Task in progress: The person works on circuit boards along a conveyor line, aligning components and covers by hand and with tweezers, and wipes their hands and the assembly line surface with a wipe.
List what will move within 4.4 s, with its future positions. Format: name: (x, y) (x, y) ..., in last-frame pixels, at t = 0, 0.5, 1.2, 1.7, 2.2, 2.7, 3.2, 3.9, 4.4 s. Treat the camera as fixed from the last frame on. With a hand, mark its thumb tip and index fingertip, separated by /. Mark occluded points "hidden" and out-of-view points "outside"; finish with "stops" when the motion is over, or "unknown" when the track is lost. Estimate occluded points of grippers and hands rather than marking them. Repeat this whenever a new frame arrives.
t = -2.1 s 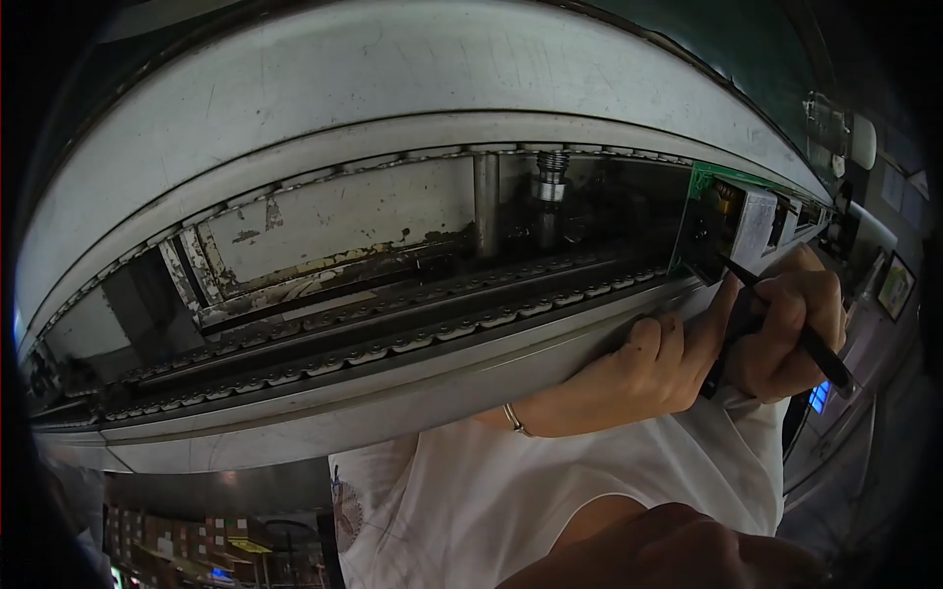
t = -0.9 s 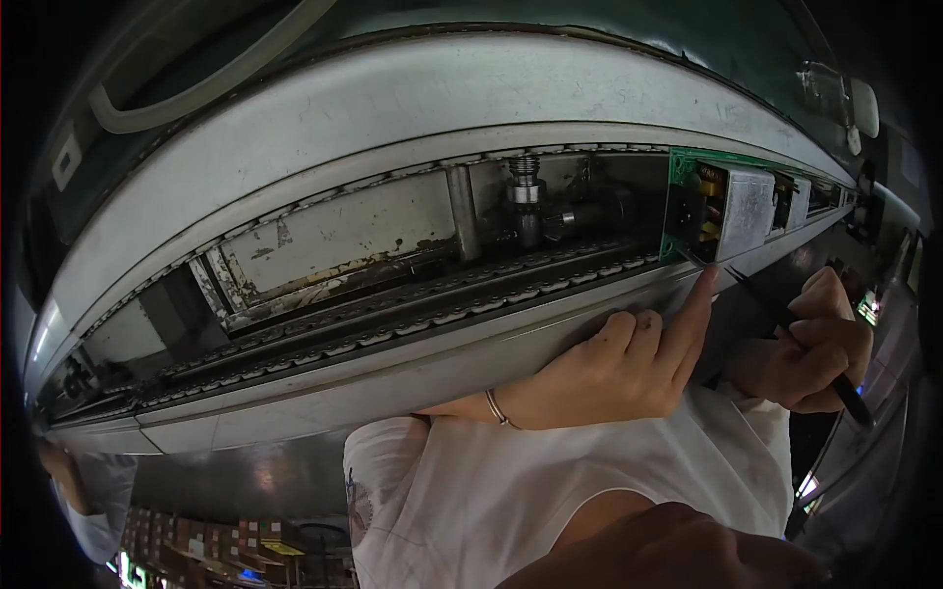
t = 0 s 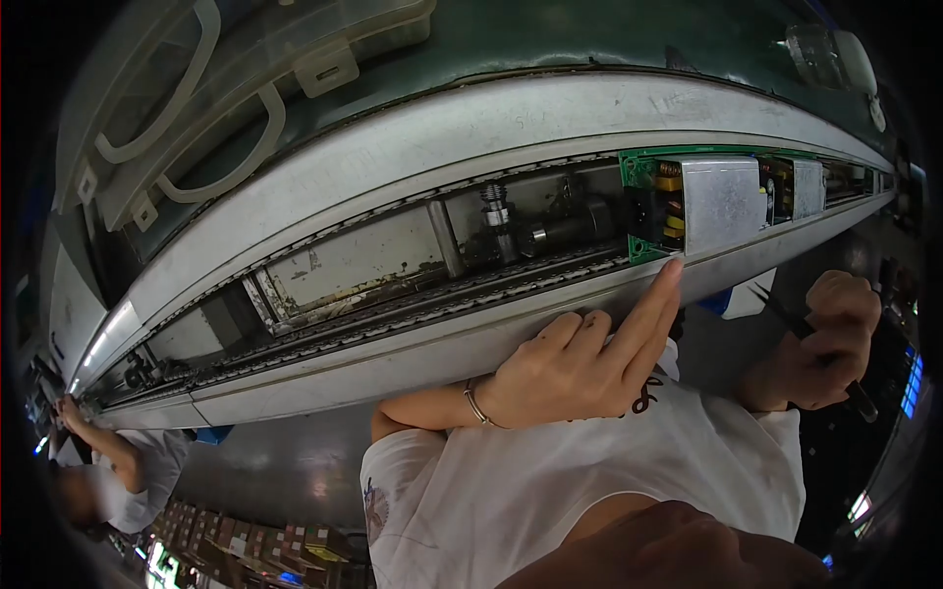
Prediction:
black tweezers: (810, 342) (801, 328) (773, 302) (759, 306) (830, 278) (835, 266) (838, 256) (799, 147) (781, 136)
left hand: (621, 313)/(646, 289) (638, 301)/(658, 276) (658, 264)/(692, 214) (649, 267)/(686, 212) (747, 276)/(740, 216) (733, 253)/(745, 204) (745, 251)/(748, 202) (742, 208)/(695, 163) (724, 221)/(684, 184)
right hand: (849, 370)/(811, 333) (796, 293)/(766, 293) (743, 265)/(768, 279) (741, 270)/(768, 278) (807, 264)/(799, 277) (842, 263)/(828, 284) (827, 275)/(818, 277) (791, 181)/(791, 132) (787, 179)/(774, 123)

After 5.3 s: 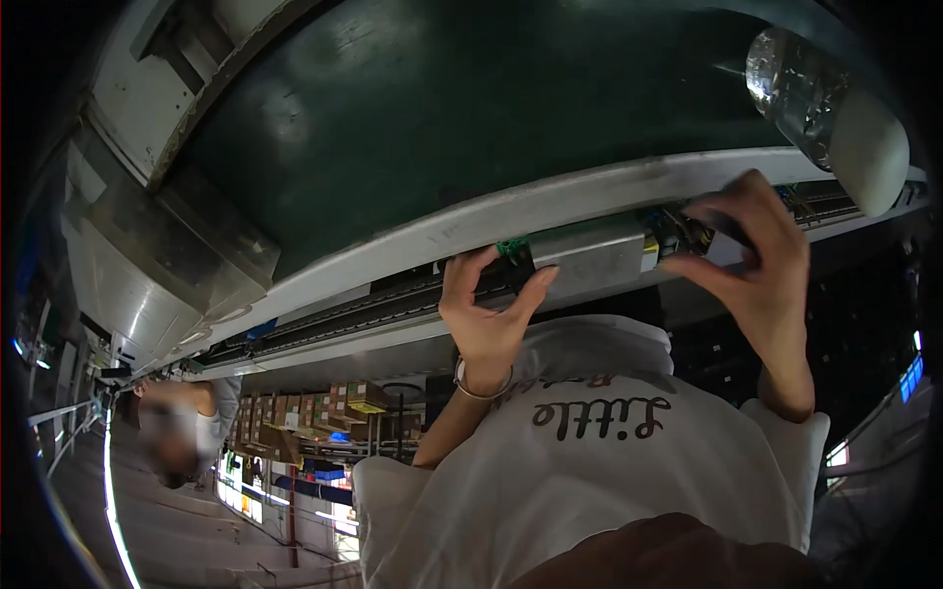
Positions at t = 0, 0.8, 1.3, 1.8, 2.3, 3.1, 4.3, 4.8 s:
black tweezers: (693, 233) (844, 255) (831, 350) (674, 314) (458, 162) (549, 156) stops
left hand: (545, 277)/(503, 252) (749, 306)/(776, 274) (722, 389)/(780, 356) (491, 448)/(529, 472) (418, 453)/(388, 475) (809, 416)/(858, 406) unknown
right hand: (678, 257)/(710, 213) (819, 243)/(835, 238) (806, 352)/(818, 351) (633, 352)/(656, 318) (501, 163)/(461, 148) unknown

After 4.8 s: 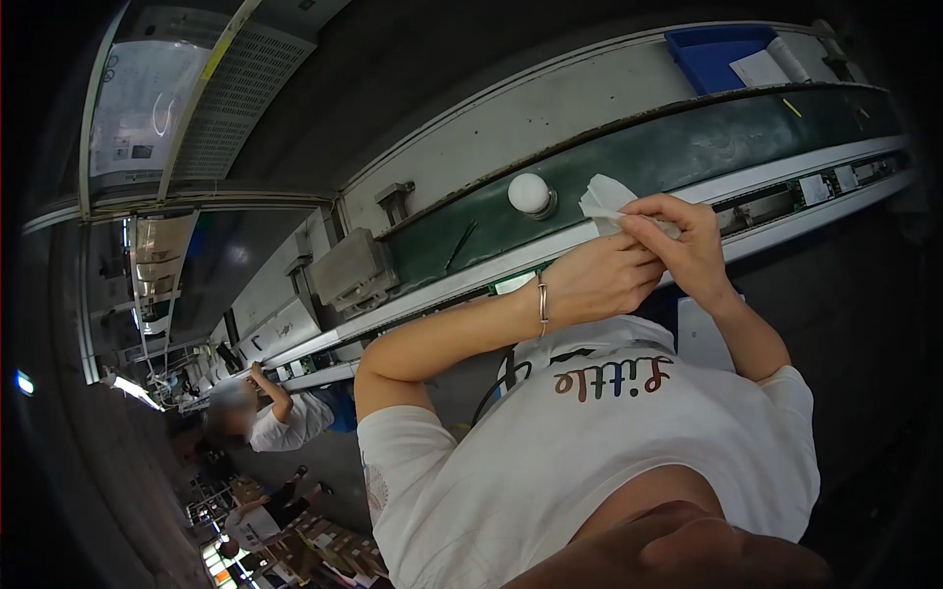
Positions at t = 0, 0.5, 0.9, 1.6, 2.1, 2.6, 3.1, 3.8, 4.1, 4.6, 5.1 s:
crumpled white wipe: (613, 206) (603, 233) (618, 221) (662, 195) (609, 257) (613, 271) (596, 296) (591, 304) (625, 288) (590, 302) (605, 284)
left hand: (629, 287)/(654, 271) (619, 305)/(644, 283) (605, 305)/(601, 286) (611, 327)/(611, 297) (604, 307)/(618, 277) (597, 307)/(602, 274) (602, 337)/(621, 300) (612, 330)/(633, 299) (607, 330)/(631, 298) (609, 332)/(619, 303) (615, 327)/(638, 293)
right hand: (631, 225)/(623, 219) (632, 239)/(621, 234) (628, 209)/(619, 208) (683, 202)/(678, 196) (614, 259)/(609, 250) (610, 287)/(610, 278) (613, 296)/(608, 286) (614, 307)/(618, 299) (643, 295)/(648, 294) (610, 300)/(616, 290) (613, 293)/(622, 282)

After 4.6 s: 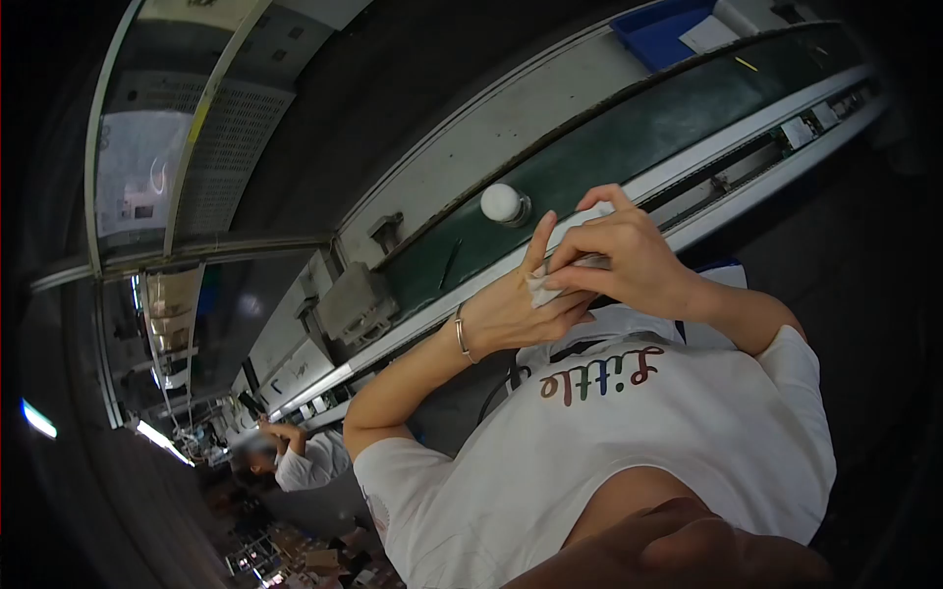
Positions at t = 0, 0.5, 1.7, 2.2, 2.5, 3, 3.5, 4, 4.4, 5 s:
crumpled white wipe: (548, 284) (551, 265) (551, 219) (543, 214) (548, 191) (646, 68) (711, 59) (698, 84) (698, 83) (682, 87)
left hand: (579, 313)/(584, 283) (583, 306)/(599, 269) (588, 289)/(598, 249) (575, 293)/(552, 278) (568, 286)/(560, 252) (466, 274)/(456, 248) (436, 318)/(426, 303) (442, 341)/(432, 333) (464, 386)/(454, 385) (491, 403)/(485, 402)
right hand: (560, 276)/(565, 266) (560, 269)/(570, 258) (574, 235)/(586, 229) (576, 229)/(580, 219) (564, 180)/(572, 175) (668, 49)/(663, 48) (729, 33)/(729, 29) (718, 98)/(713, 91) (705, 104)/(702, 84) (606, 223)/(607, 216)

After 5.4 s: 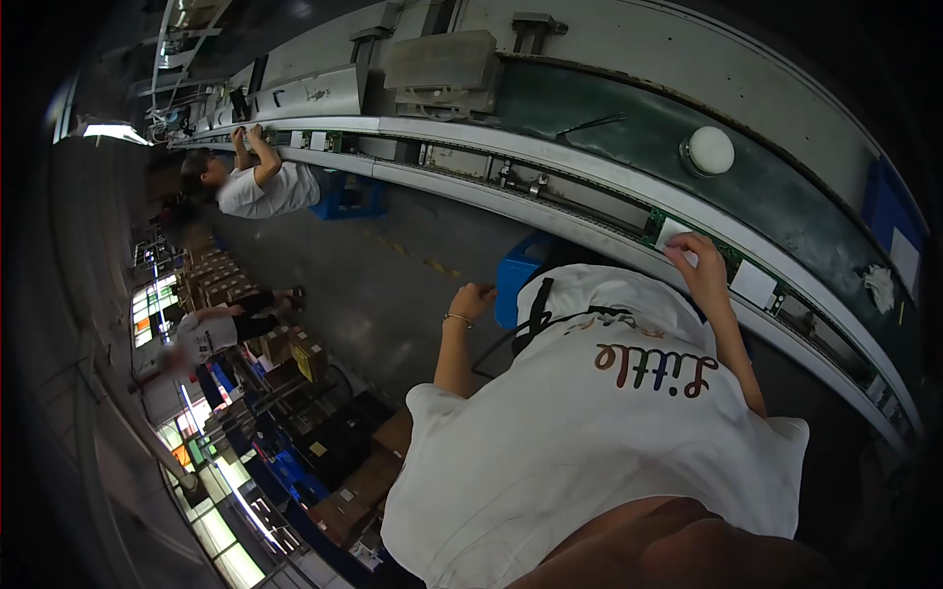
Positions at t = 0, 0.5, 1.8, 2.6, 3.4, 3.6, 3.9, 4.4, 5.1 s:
black tweezers: (591, 125) (591, 125) (461, 175) (382, 141) (363, 145) (372, 143) (391, 146) (438, 154) (528, 177)
green circuit board with silver cover: hidden (326, 142) (326, 142) (326, 142) (333, 143) (340, 143) (354, 145) (391, 149) (464, 164)
green circuit board with silver cover: hidden (297, 141) (297, 141) (311, 138) (321, 139) (327, 139) (338, 141) (368, 145) (416, 154)
left hand: (495, 293)/(491, 288) (438, 207)/(438, 205) (358, 237)/(359, 236) (289, 141)/(290, 144) (294, 138)/(296, 141) (299, 139)/(301, 142) (308, 140)/(309, 140) (330, 144)/(329, 139) (368, 150)/(368, 141)
right hand: (670, 252)/(675, 246) (591, 150)/(578, 127) (451, 183)/(458, 182) (365, 149)/(378, 142) (347, 151)/(358, 143) (355, 150)/(367, 142) (373, 154)/(386, 145) (420, 164)/(429, 152) (511, 182)/(513, 173)

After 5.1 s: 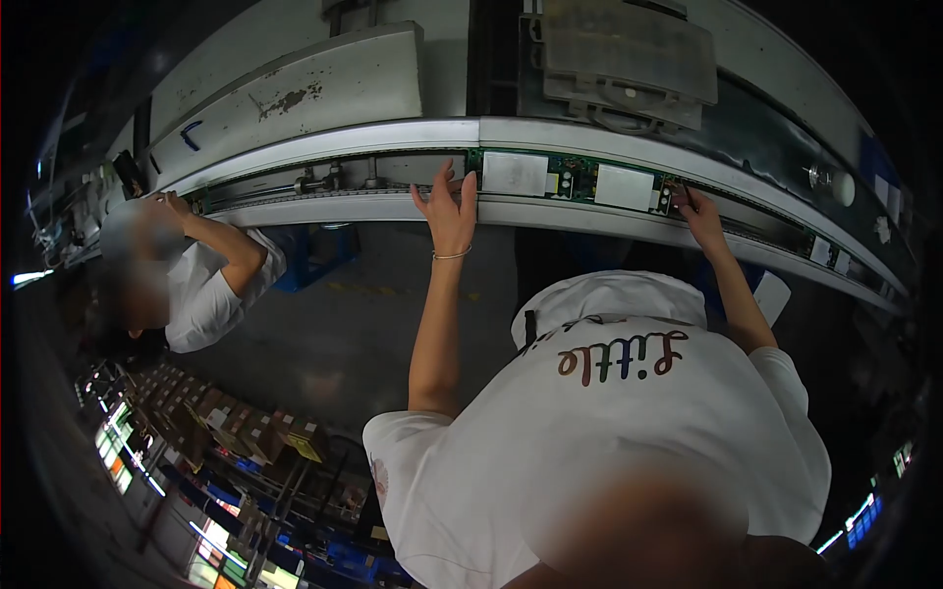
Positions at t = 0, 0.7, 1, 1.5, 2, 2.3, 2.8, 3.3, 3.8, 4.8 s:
black tweezers: (688, 197) (752, 221) (770, 227) (747, 221) (743, 218) (744, 217) (746, 220) (775, 244) stops
green circuit board with silver cover: (631, 188) (669, 197) (672, 198) (671, 201) (671, 201) (674, 200) (681, 202) stops
green circuit board with silver cover: (525, 174) (545, 185) stops
left hand: (474, 179)/(451, 162) (603, 214)/(591, 193) (699, 224)/(703, 207) (706, 215)/(708, 199) (707, 214)/(707, 196) (712, 216)/(711, 198) (712, 215)/(720, 207) (713, 191)/(712, 186) (716, 192)/(718, 187) (719, 198)/(725, 193)
right hand: (681, 207)/(674, 194) (747, 207)/(736, 210) (763, 222)/(754, 217) (732, 213)/(731, 205) (727, 210)/(725, 202) (730, 209)/(728, 203) (736, 214)/(732, 208) (762, 236)/(761, 228) stops

